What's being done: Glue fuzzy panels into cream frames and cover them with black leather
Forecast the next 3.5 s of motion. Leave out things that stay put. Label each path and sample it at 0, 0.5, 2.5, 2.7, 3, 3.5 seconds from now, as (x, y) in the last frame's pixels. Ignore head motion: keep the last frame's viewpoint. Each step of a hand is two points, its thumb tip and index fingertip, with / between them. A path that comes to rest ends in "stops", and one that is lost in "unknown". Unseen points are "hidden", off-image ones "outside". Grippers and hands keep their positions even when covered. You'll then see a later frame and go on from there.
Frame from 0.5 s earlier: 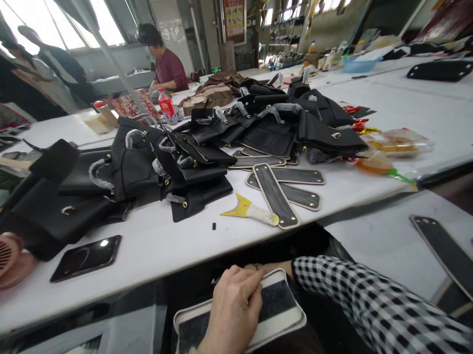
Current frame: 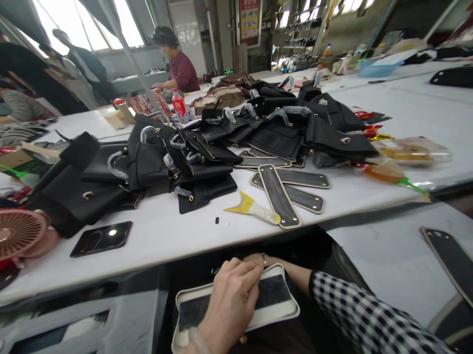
cream-edged fuzzy panel on black leather body: (236, 303) (235, 306) (224, 319) (221, 319) (233, 303) (236, 307)

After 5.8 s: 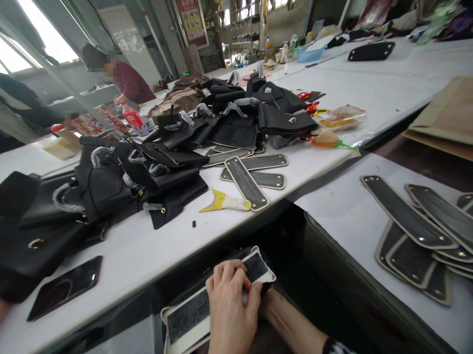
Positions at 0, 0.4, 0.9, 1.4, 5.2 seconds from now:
cream-edged fuzzy panel on black leather body: (217, 298) (219, 297) (216, 302) (215, 302) (224, 286)
yellow scraper with taped handle: (225, 203) (225, 203) (225, 203) (225, 203) (287, 259)
left hand: (253, 283)/(252, 292) (255, 282)/(253, 292) (245, 292)/(248, 297) (212, 323)/(219, 331) (287, 258)/(275, 281)

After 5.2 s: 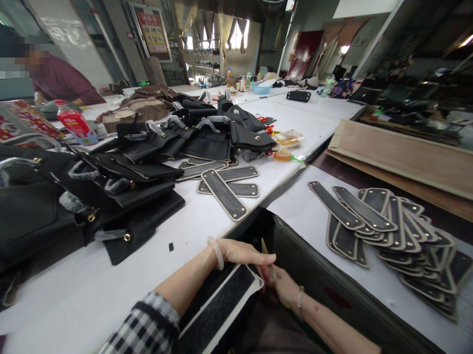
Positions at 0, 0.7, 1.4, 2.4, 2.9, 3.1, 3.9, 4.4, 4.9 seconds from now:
cream-edged fuzzy panel on black leather body: (220, 309) (225, 302) (224, 304) (223, 304) (215, 311) (207, 324) (212, 333) (210, 328) (213, 323)
yellow scraper with taped handle: (268, 264) (279, 301) (276, 301) (269, 301) (257, 298) (250, 308) (304, 309) (279, 281) (255, 254)
left hand: (277, 258)/(267, 286) (257, 296)/(270, 261) (260, 290)/(269, 252) (255, 286)/(269, 242) (253, 272)/(262, 235) (264, 274)/(259, 244) (262, 297)/(250, 236) (255, 288)/(248, 250) (246, 275)/(227, 241)
right hand: (258, 270)/(259, 272) (276, 292)/(282, 305) (273, 294)/(280, 307) (270, 295)/(278, 318) (255, 290)/(260, 321) (252, 293)/(252, 330) (297, 293)/(296, 320) (272, 263)/(287, 279) (240, 243)/(255, 243)

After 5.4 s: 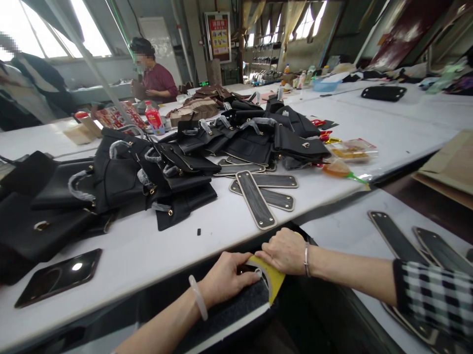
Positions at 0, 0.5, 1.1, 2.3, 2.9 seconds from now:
cream-edged fuzzy panel on black leather body: (222, 317) (221, 316) (213, 325) (214, 319) (208, 319)
yellow scraper with taped handle: (275, 272) (275, 275) (270, 294) (178, 301) (173, 301)
left hand: (259, 278)/(261, 275) (260, 276)/(251, 283) (254, 270)/(253, 288) (149, 339)/(175, 324) (147, 346)/(150, 320)
right hand: (257, 252)/(272, 254) (255, 253)/(270, 258) (253, 268)/(268, 274) (154, 299)/(178, 284) (143, 322)/(165, 293)

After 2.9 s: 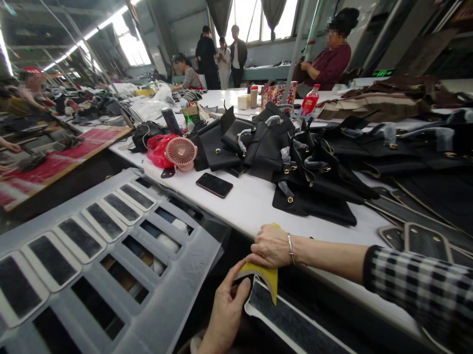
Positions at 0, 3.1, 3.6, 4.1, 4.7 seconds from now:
cream-edged fuzzy panel on black leather body: (302, 328) hidden hidden (317, 337) (328, 347)
yellow scraper with taped handle: (268, 269) (246, 328) (243, 326) (245, 329) (248, 332)
right hand: (246, 258)/(261, 255) (245, 309)/(222, 315) (247, 303)/(222, 311) unknown

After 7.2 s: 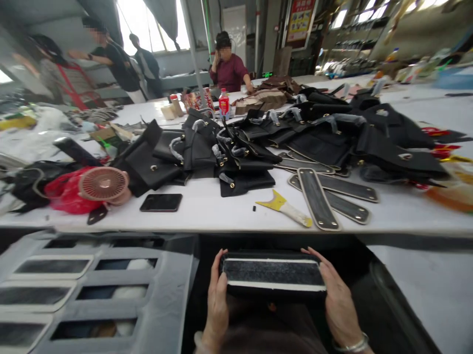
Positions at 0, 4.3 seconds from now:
right hand: (319, 262)/(307, 250) (318, 264)/(330, 285)

